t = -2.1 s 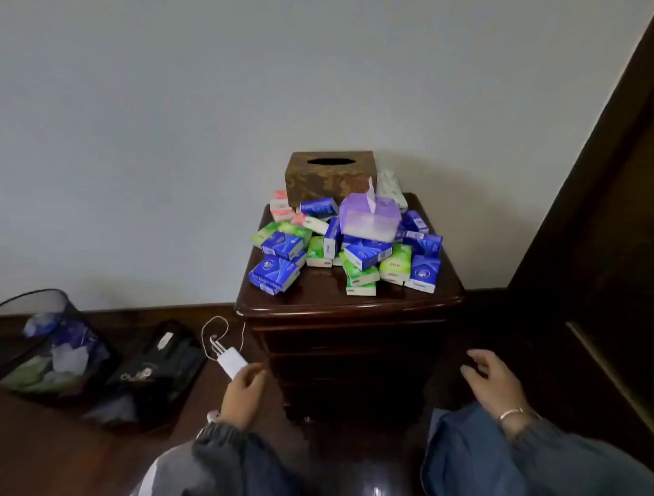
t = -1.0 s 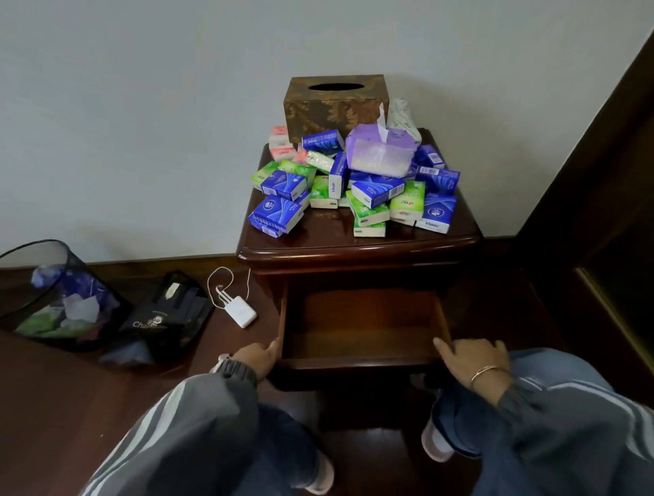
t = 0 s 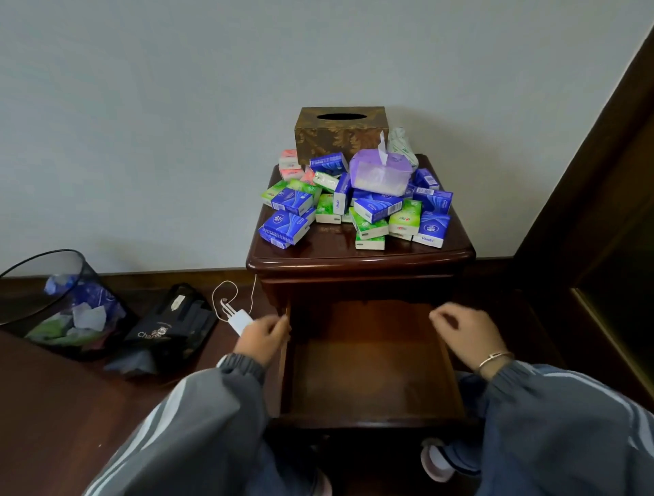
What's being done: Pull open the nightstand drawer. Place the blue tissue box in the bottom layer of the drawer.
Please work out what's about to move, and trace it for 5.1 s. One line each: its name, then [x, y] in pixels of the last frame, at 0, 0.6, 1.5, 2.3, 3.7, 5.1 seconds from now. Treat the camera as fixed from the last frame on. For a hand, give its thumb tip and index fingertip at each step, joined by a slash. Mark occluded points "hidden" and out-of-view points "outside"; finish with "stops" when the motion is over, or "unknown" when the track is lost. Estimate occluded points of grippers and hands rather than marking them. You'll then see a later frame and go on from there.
blue tissue packs: [284, 229] [289, 226] [281, 242] [282, 242] [242, 347] [347, 370]
blue tissue packs: [432, 229] [433, 227] [434, 238] [444, 204] [322, 392] [302, 398]
left hand: [284, 317]/[288, 334] [300, 214]/[273, 226] [291, 229]/[271, 232] [290, 229]/[273, 234] [242, 331]/[234, 338] [275, 346]/[268, 347]
right hand: [431, 315]/[430, 321] [435, 224]/[451, 210] [421, 241]/[446, 232] [441, 218]/[445, 199] [325, 395]/[326, 391] [342, 370]/[348, 374]

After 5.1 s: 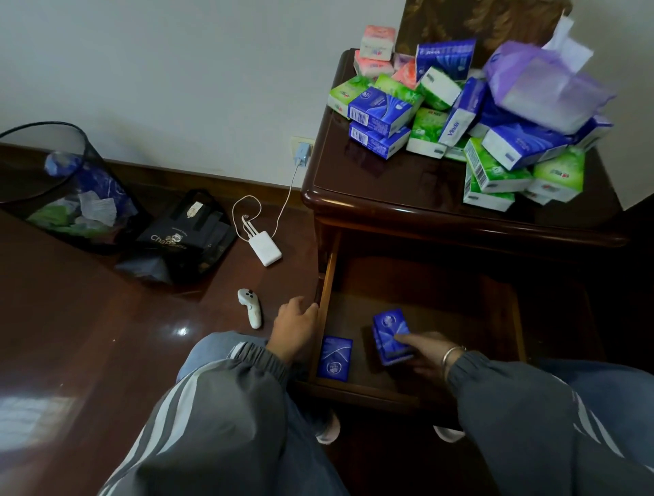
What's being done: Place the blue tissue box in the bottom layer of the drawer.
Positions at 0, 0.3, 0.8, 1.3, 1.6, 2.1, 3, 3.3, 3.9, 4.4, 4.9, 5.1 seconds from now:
blue tissue packs: [392, 336] [373, 363] [365, 364] stops
blue tissue packs: [380, 120] [380, 120] [380, 120] [380, 120] [383, 117] [368, 140] [366, 144] stops
blue tissue packs: [592, 131] [592, 131] [592, 131] [592, 131] [592, 131] [592, 131] [598, 124] outside [505, 158] [497, 164] [617, 138] outside
purple soft tissue pack: [546, 87] [546, 87] [546, 87] [546, 87] [546, 87] [546, 87] [546, 87] [546, 87] [546, 87] [546, 87] [546, 87] [603, 119]
left hand: [317, 298]/[305, 294] [328, 305]/[326, 305] [330, 306]/[327, 305] [301, 205]/[291, 194] [411, 127]/[364, 72] [401, 150]/[377, 118] [391, 146]/[370, 111] [393, 151]/[365, 120] stops
right hand: [390, 338]/[394, 343] [373, 372]/[377, 365] [378, 349]/[381, 348] [622, 215]/outside [607, 217]/[620, 204] [612, 218]/[620, 202] [598, 135]/[595, 141] outside [508, 149]/[538, 148] [502, 158]/[519, 145] [639, 156]/[641, 121] outside

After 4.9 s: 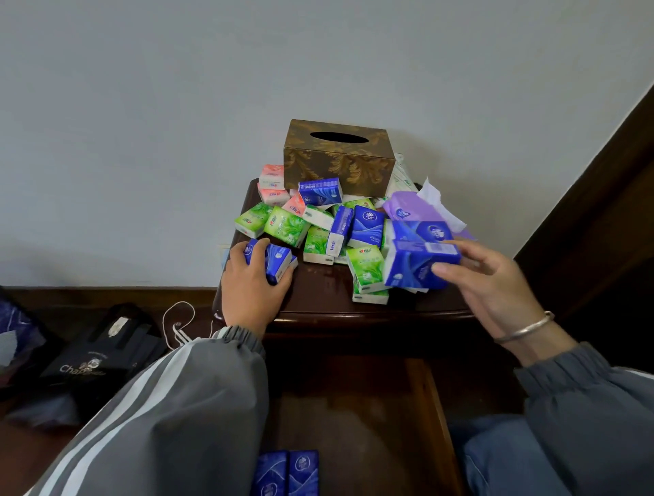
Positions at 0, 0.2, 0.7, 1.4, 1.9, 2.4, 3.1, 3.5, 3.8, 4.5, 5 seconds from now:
blue tissue packs: [272, 260] [274, 260] [274, 261] [275, 260] [275, 260] [273, 260] [265, 343] [238, 423] [245, 414] [246, 409] [253, 413]
blue tissue packs: [420, 258] [487, 217] [492, 219] [463, 229] [483, 178] [412, 188] [464, 414] [356, 468] [355, 467] [344, 474] [339, 467]
purple soft tissue pack: [421, 212] [437, 227] [445, 233] [436, 232] [432, 189] [364, 209] stops
left hand: [293, 265]/[262, 240] [291, 266]/[263, 240] [291, 269]/[264, 241] [289, 269]/[263, 241] [291, 267]/[262, 241] [290, 267]/[262, 242] [278, 338]/[249, 305] [252, 417]/[225, 396] [260, 408]/[236, 388] [260, 403]/[238, 387] [267, 409]/[246, 389]
right hand: [435, 269]/[434, 243] [497, 222]/[496, 211] [499, 220]/[502, 218] [466, 228]/[468, 229] [490, 182]/[488, 175] [418, 192]/[417, 189] [475, 410]/[455, 389] [354, 463]/[364, 457] [356, 455]/[356, 440] [342, 458]/[352, 451] [336, 448]/[345, 448]

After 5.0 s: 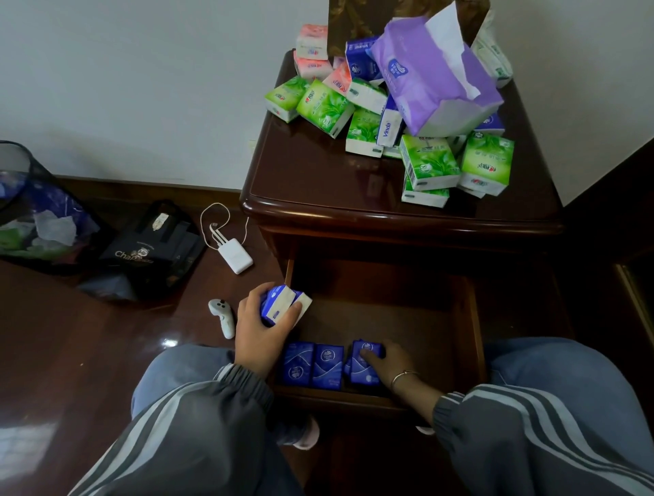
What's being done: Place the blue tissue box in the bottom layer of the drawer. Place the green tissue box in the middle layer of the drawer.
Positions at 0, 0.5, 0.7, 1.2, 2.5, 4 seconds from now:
blue tissue packs: [284, 306] [291, 309] [310, 316] [385, 336] [387, 371] [387, 371]
purple soft tissue pack: [436, 75] [436, 75] [436, 75] [436, 75] [436, 75] [308, 169]
left hand: [298, 305]/[277, 284] [305, 309]/[285, 287] [329, 325]/[306, 283] [359, 373]/[343, 292] [329, 158]/[331, 160] [272, 183]/[266, 179]
right hand: [362, 348]/[371, 349] [355, 351]/[361, 356] [361, 311]/[360, 323] [388, 340]/[385, 329] [538, 198]/[558, 176] [518, 205]/[538, 183]

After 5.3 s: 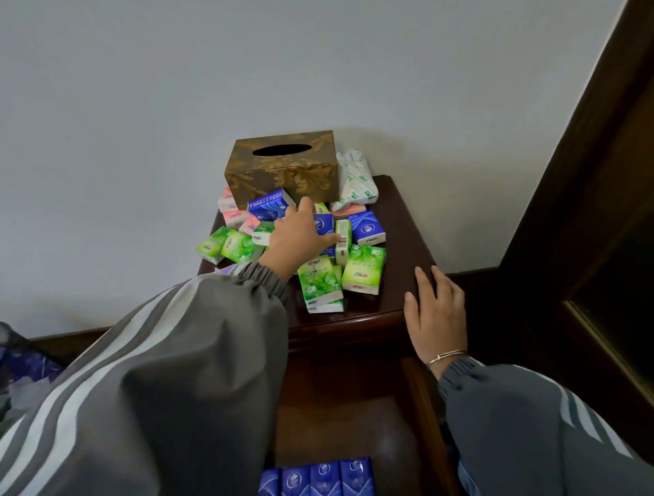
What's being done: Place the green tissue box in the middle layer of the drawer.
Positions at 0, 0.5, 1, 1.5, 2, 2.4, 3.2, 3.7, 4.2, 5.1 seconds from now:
blue tissue packs: [321, 230] [232, 218] [209, 311] [210, 316] [206, 321] [36, 437] [136, 461] [155, 452] [255, 479] [392, 474]
green tissue packs: [364, 269] [364, 269] [362, 269] [360, 271] [382, 261] [376, 446] [277, 442] [264, 444] stops
left hand: [339, 236]/[311, 214] [258, 200]/[242, 209] [245, 276]/[237, 287] [244, 278]/[235, 280] [240, 282]/[229, 284] [98, 356]/[96, 366] [157, 425]/[150, 437] [171, 417]/[171, 429] [259, 433]/[271, 449] [255, 452]/[247, 456]
right hand: [411, 292]/[421, 273] [410, 290]/[419, 273] [358, 266]/[372, 260] [349, 275]/[360, 268] [378, 258]/[374, 251] [378, 471]/[361, 433] [264, 446]/[282, 432] [259, 451]/[264, 445] [273, 474]/[272, 464] [395, 481]/[407, 465]

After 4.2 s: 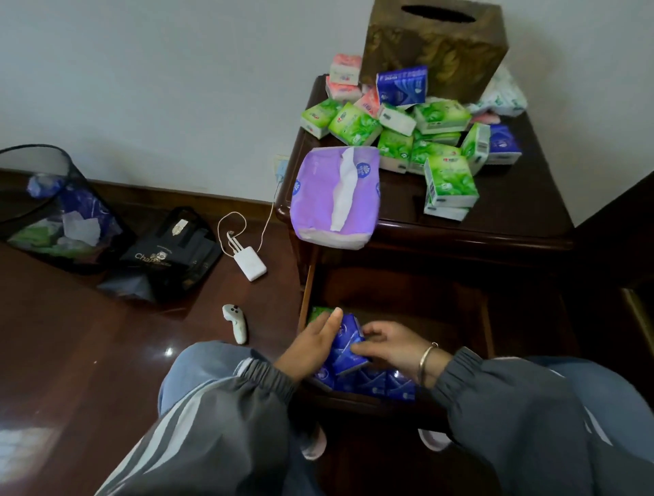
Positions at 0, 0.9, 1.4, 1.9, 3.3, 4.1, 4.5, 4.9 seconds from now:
blue tissue packs: [345, 344] [437, 378] [428, 383] [437, 384] stops
green tissue packs: [450, 185] [450, 185] [450, 185] [450, 185] [440, 189] [347, 169] [342, 312] [358, 310]
green tissue packs: [475, 146] [475, 146] [475, 146] [475, 146] [491, 146] [428, 158] [466, 190] [413, 328]
left hand: [339, 311]/[346, 327] [317, 328]/[306, 329] [318, 325]/[303, 323] [266, 234]/[265, 219] [461, 189]/[430, 186] [356, 163]/[363, 157] [346, 319]/[358, 295] [372, 310]/[354, 309]
right hand: [348, 346]/[349, 338] [438, 385]/[445, 376] [426, 387]/[434, 364] [559, 231]/[560, 214] [497, 151]/[500, 164] [422, 165]/[452, 151] [461, 206]/[495, 187] [407, 338]/[421, 321]

